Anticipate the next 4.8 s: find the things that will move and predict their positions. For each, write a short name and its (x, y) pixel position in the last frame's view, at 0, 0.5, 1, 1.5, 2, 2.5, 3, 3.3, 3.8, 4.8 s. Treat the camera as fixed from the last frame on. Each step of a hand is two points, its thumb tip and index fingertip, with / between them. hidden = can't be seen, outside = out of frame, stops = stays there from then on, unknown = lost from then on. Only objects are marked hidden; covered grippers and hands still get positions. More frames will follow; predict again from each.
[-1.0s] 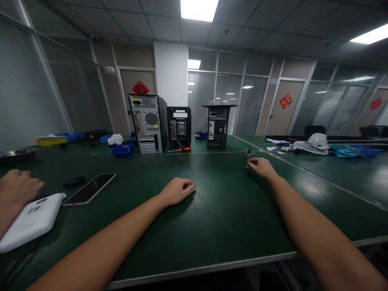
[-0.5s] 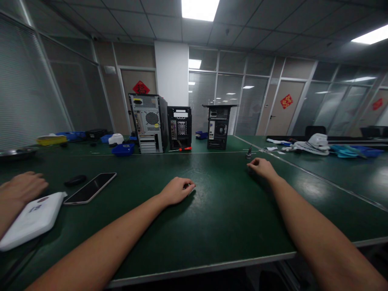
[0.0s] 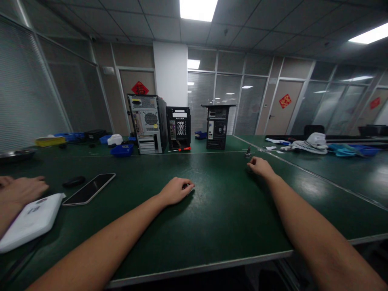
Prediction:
stack of small metal nuts: (249, 167) (249, 165) (221, 169) (199, 179) (196, 185) (224, 174) (245, 165) stops
right hand: (248, 165)/(249, 165) (249, 165)/(248, 163) (221, 175)/(217, 158) (201, 183)/(192, 170) (194, 191)/(194, 186) (230, 161)/(230, 163) (244, 158)/(244, 159) (248, 159)/(247, 158) (246, 162)/(244, 162) (244, 164)/(243, 163)

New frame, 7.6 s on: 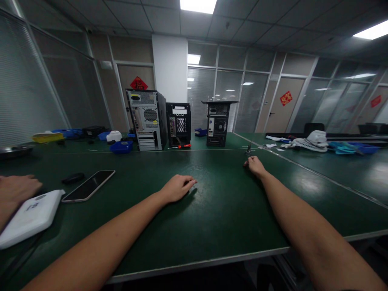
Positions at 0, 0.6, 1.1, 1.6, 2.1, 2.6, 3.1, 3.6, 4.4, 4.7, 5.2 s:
stack of small metal nuts: (246, 163) (250, 166) (250, 165) (250, 166) (250, 165) (250, 166) (246, 164) (200, 177) (197, 181) (215, 173) (236, 163)
right hand: (248, 158)/(247, 160) (255, 156)/(255, 154) (251, 160)/(250, 158) (251, 161)/(251, 160) (251, 161)/(252, 161) (248, 163)/(251, 163) (244, 168)/(243, 161) (203, 182)/(194, 170) (196, 185)/(195, 182) (211, 165)/(210, 166) (237, 158)/(235, 161)

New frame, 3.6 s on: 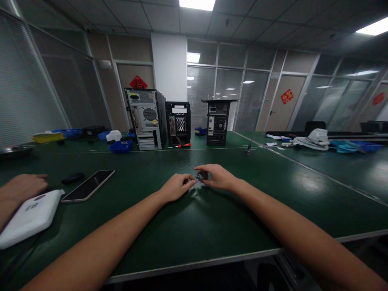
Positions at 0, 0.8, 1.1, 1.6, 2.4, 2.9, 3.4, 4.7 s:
stack of small metal nuts: (199, 176) (197, 180) (215, 172) (237, 162) stops
right hand: (203, 182)/(194, 170) (195, 185)/(195, 181) (211, 164)/(210, 165) (237, 157)/(235, 160) (240, 159)/(240, 159) (239, 159)/(239, 160) (237, 159)/(239, 160) (235, 167)/(234, 161)

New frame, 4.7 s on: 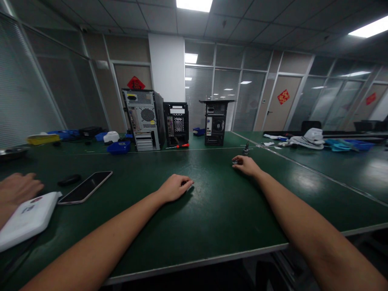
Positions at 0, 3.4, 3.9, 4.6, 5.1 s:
stack of small metal nuts: (235, 163) (249, 164) stops
right hand: (233, 167)/(231, 161) (255, 153)/(255, 150) (251, 156)/(251, 157) (250, 157)/(251, 158) (248, 159)/(250, 160)

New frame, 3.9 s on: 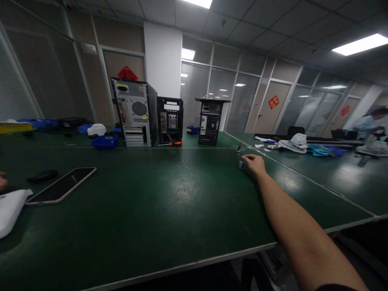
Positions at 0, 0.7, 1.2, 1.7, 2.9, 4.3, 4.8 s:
stack of small metal nuts: (241, 164) (240, 165) (239, 164) (240, 164) (240, 163) (186, 175) (185, 181)
right hand: (243, 157)/(243, 158) (242, 158)/(243, 159) (240, 160)/(242, 160) (240, 161)/(241, 161) (238, 161)/(241, 162) (189, 180)/(180, 170) (182, 188)/(182, 182)

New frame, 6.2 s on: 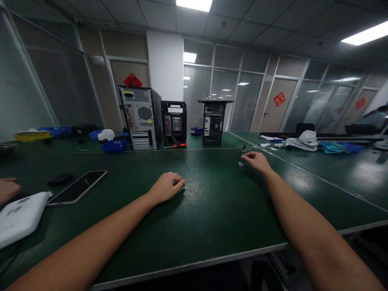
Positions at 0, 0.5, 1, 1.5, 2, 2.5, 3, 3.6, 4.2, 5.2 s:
stack of small metal nuts: (241, 163) (240, 165) (239, 165) (239, 165) (240, 166) (225, 165) (190, 181) (190, 185) hidden (240, 164)
right hand: (243, 157)/(243, 158) (240, 161)/(242, 161) (239, 160)/(242, 161) (240, 162)/(240, 162) (238, 163)/(240, 164) (225, 171)/(221, 161) (194, 186)/(184, 174) (189, 191)/(187, 183) (227, 157)/(225, 158) (241, 159)/(243, 161)

